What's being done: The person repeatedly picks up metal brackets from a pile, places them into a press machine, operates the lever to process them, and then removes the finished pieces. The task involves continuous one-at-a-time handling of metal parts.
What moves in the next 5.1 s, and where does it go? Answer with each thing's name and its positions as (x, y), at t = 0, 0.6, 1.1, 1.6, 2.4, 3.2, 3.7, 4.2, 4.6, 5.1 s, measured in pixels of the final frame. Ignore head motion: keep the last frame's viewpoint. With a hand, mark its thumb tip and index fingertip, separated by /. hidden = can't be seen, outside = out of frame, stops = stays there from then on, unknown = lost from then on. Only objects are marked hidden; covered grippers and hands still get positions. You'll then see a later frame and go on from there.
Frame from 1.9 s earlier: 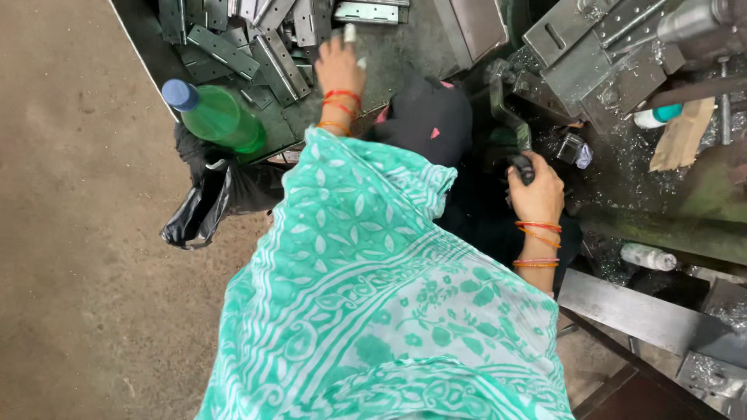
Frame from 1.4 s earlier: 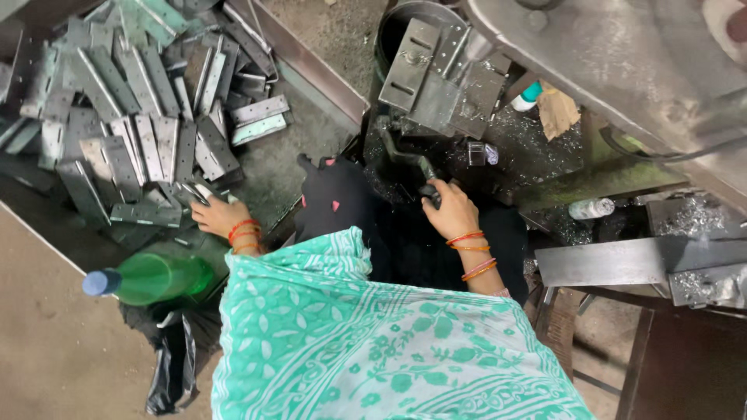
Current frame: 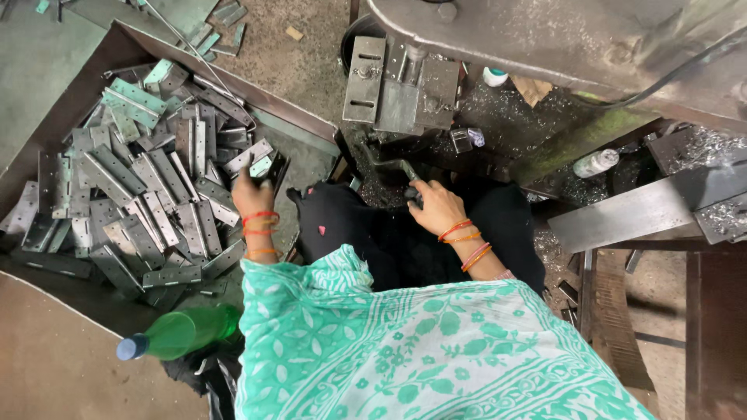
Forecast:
steel hinge: (273, 175) (397, 105) (397, 90) (400, 89) (404, 74) (405, 64) (407, 56) (400, 57) (395, 105) (391, 106)
metal crank lever with black knob: (404, 169) (407, 169) (406, 169) (408, 183) (411, 182) (411, 182) (410, 187) (408, 169) stops
left hand: (265, 177)/(249, 154) (387, 125)/(385, 102) (392, 136)/(391, 115) (392, 127)/(392, 114) (396, 107)/(394, 93) (403, 102)/(402, 86) (402, 79)/(399, 60) (403, 94)/(398, 84) (396, 143)/(389, 132) (383, 118)/(385, 99)
right hand: (410, 205)/(412, 185) (410, 204)/(414, 180) (411, 207)/(417, 183) (412, 228)/(411, 204) (414, 224)/(415, 198) (413, 224)/(412, 198) (411, 223)/(410, 199) (416, 208)/(421, 185) (409, 204)/(412, 181) (408, 198)/(418, 177)

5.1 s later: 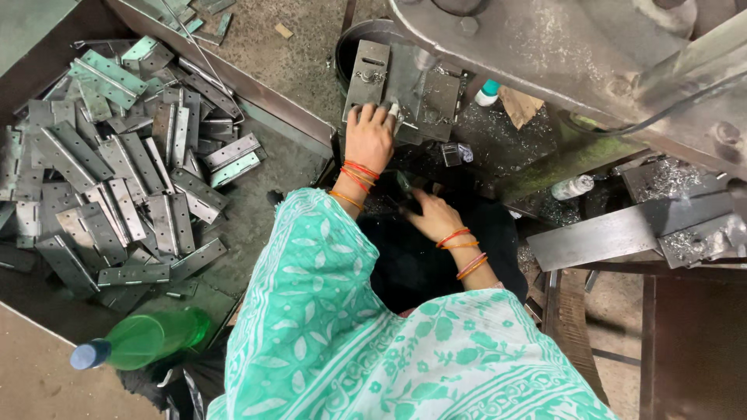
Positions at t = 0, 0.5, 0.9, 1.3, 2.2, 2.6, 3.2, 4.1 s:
steel hinge: (397, 119) (438, 116) (396, 105) (402, 99) (402, 97) (401, 100) (402, 97) (407, 77)
left hand: (387, 130)/(390, 111) (413, 109)/(414, 98) (399, 140)/(389, 115) (396, 138)/(394, 119) (396, 131)/(394, 125) (396, 134)/(392, 128) (392, 132)/(393, 117) (402, 108)/(398, 105)
right hand: (404, 212)/(413, 191) (456, 137)/(467, 126) (410, 154)/(404, 134) (409, 204)/(413, 183) (404, 225)/(405, 203) (408, 218)/(412, 197) (407, 232)/(408, 207) (412, 217)/(416, 195)

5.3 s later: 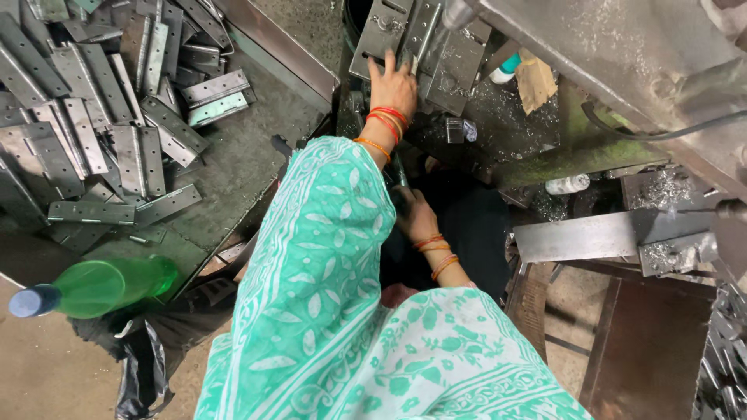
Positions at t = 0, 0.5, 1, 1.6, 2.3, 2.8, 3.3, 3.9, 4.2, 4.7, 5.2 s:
steel hinge: (427, 37) (429, 18) (429, 31) (429, 31) (429, 31) (429, 31) (429, 31) hidden hidden hidden hidden
steel hinge: (168, 205) (168, 205) (168, 205) (168, 203) (250, 154) (252, 90) (403, 80) (413, 71) (415, 60) (423, 50) (421, 64)
metal crank lever with black knob: (399, 171) (400, 168) (397, 157) (393, 147) (393, 148) (394, 148) (399, 151) (401, 150) (400, 160) (408, 154) (402, 163)
left hand: (414, 82)/(411, 67) (416, 65)/(409, 60) (400, 65)/(389, 48) (190, 198)/(171, 189) (249, 146)/(237, 130) (249, 89)/(240, 47) (389, 71)/(395, 45) (399, 115)/(403, 72) (399, 110)/(402, 77) (410, 97)/(419, 64) (411, 100)/(411, 74)
right hand: (391, 210)/(396, 187) (394, 208)/(398, 181) (392, 204)/(400, 177) (393, 189)/(398, 169) (390, 190)/(396, 170) (391, 193)/(396, 171) (397, 194)/(404, 172) (398, 195)/(404, 172) (396, 202)/(401, 183) (405, 187)/(410, 166) (397, 203)/(400, 185)

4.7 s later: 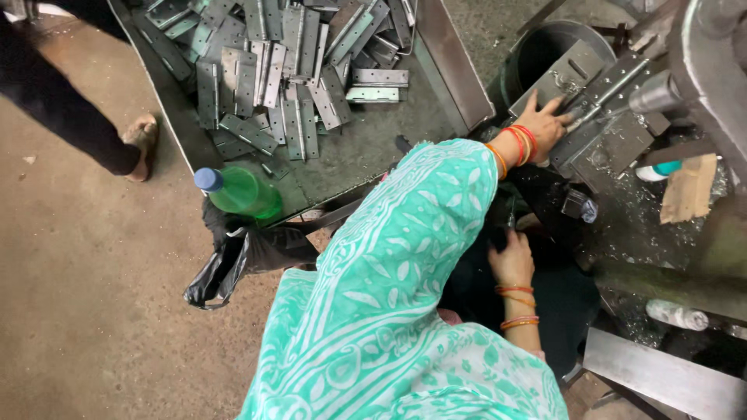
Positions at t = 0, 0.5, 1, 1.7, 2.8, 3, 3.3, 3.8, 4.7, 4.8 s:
steel hinge: (580, 121) (572, 133) (582, 118) (600, 106) (617, 91) (611, 95) (597, 102) (557, 142) (609, 170) (600, 153)
metal crank lever with black knob: (511, 210) (501, 215) (518, 204) (517, 203) (500, 222) (497, 220) (504, 204) (504, 201) (513, 208) (513, 208)
left hand: (540, 159)/(564, 132) (540, 162)/(552, 138) (557, 144)/(557, 128) (570, 132)/(571, 123) (580, 118)/(580, 106) (577, 118)/(571, 110) (564, 131)/(562, 115) (516, 160)/(518, 150) (574, 148)/(578, 136) (561, 132)/(567, 110)
right hand: (493, 239)/(507, 222) (476, 250)/(488, 234) (503, 236)/(520, 220) (501, 238)/(519, 223) (471, 251)/(489, 231) (468, 250)/(483, 231) (479, 243)/(498, 222) (479, 237)/(496, 219) (600, 198)/(610, 204) (590, 194)/(606, 194)

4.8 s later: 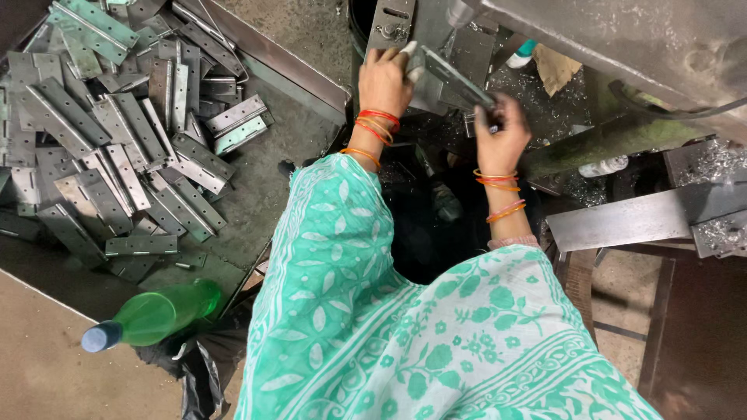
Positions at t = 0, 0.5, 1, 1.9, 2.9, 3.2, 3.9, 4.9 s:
steel hinge: (455, 79) (421, 73) (426, 66) (429, 65) (433, 45) (433, 43) (439, 33) (440, 31)
left hand: (421, 74)/(414, 53) (415, 123)/(415, 82) (414, 106)/(413, 84) (413, 101)/(411, 90) (425, 87)/(422, 84) (421, 82)/(419, 77) (434, 69)/(430, 67) (436, 58)/(429, 37)
right hand: (475, 112)/(486, 105) (437, 156)/(439, 135) (422, 207)/(423, 186) (422, 209)/(427, 182) (425, 203)/(431, 181) (423, 210)/(425, 189) (438, 186)/(442, 168) (438, 186)/(443, 163)

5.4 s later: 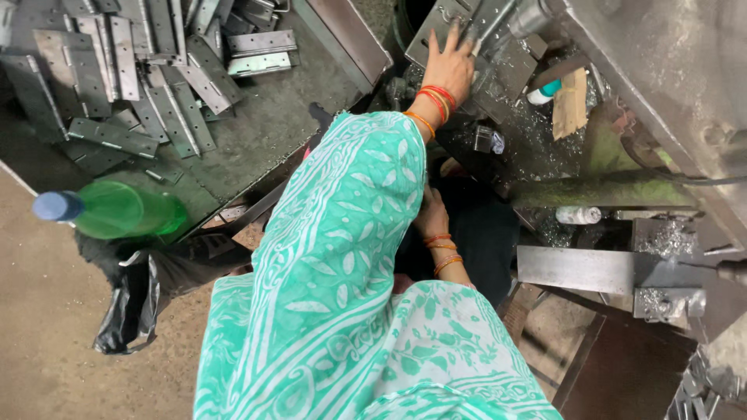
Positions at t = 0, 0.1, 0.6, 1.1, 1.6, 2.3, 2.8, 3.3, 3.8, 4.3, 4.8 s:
shiny steel hinge: (259, 64) (259, 64) (259, 64) (282, 76) (322, 105) (465, 92) (469, 61) (473, 54) (475, 43) (452, 56) (467, 44)
metal crank lever with black knob: (427, 170) (428, 169) (433, 137) (430, 135) (431, 139) (429, 151) (431, 147) (424, 165) (424, 166) (419, 142) (420, 159)
left hand: (478, 70)/(472, 51) (478, 63)/(471, 39) (296, 66)/(292, 56) (282, 68)/(287, 59) (314, 115)/(313, 83) (438, 121)/(456, 81) (446, 91)/(447, 83) (453, 101)/(453, 72) (454, 78)/(452, 68) (438, 75)/(432, 63) (447, 76)/(442, 67)
right hand: (407, 203)/(420, 182) (411, 198)/(423, 175) (438, 175)/(446, 156) (436, 175)/(442, 157) (429, 180)/(437, 160) (425, 185)/(437, 164) (424, 192)/(437, 167) (409, 205)/(416, 183) (408, 201)/(419, 176) (403, 183)/(416, 167) (403, 200)/(416, 181)

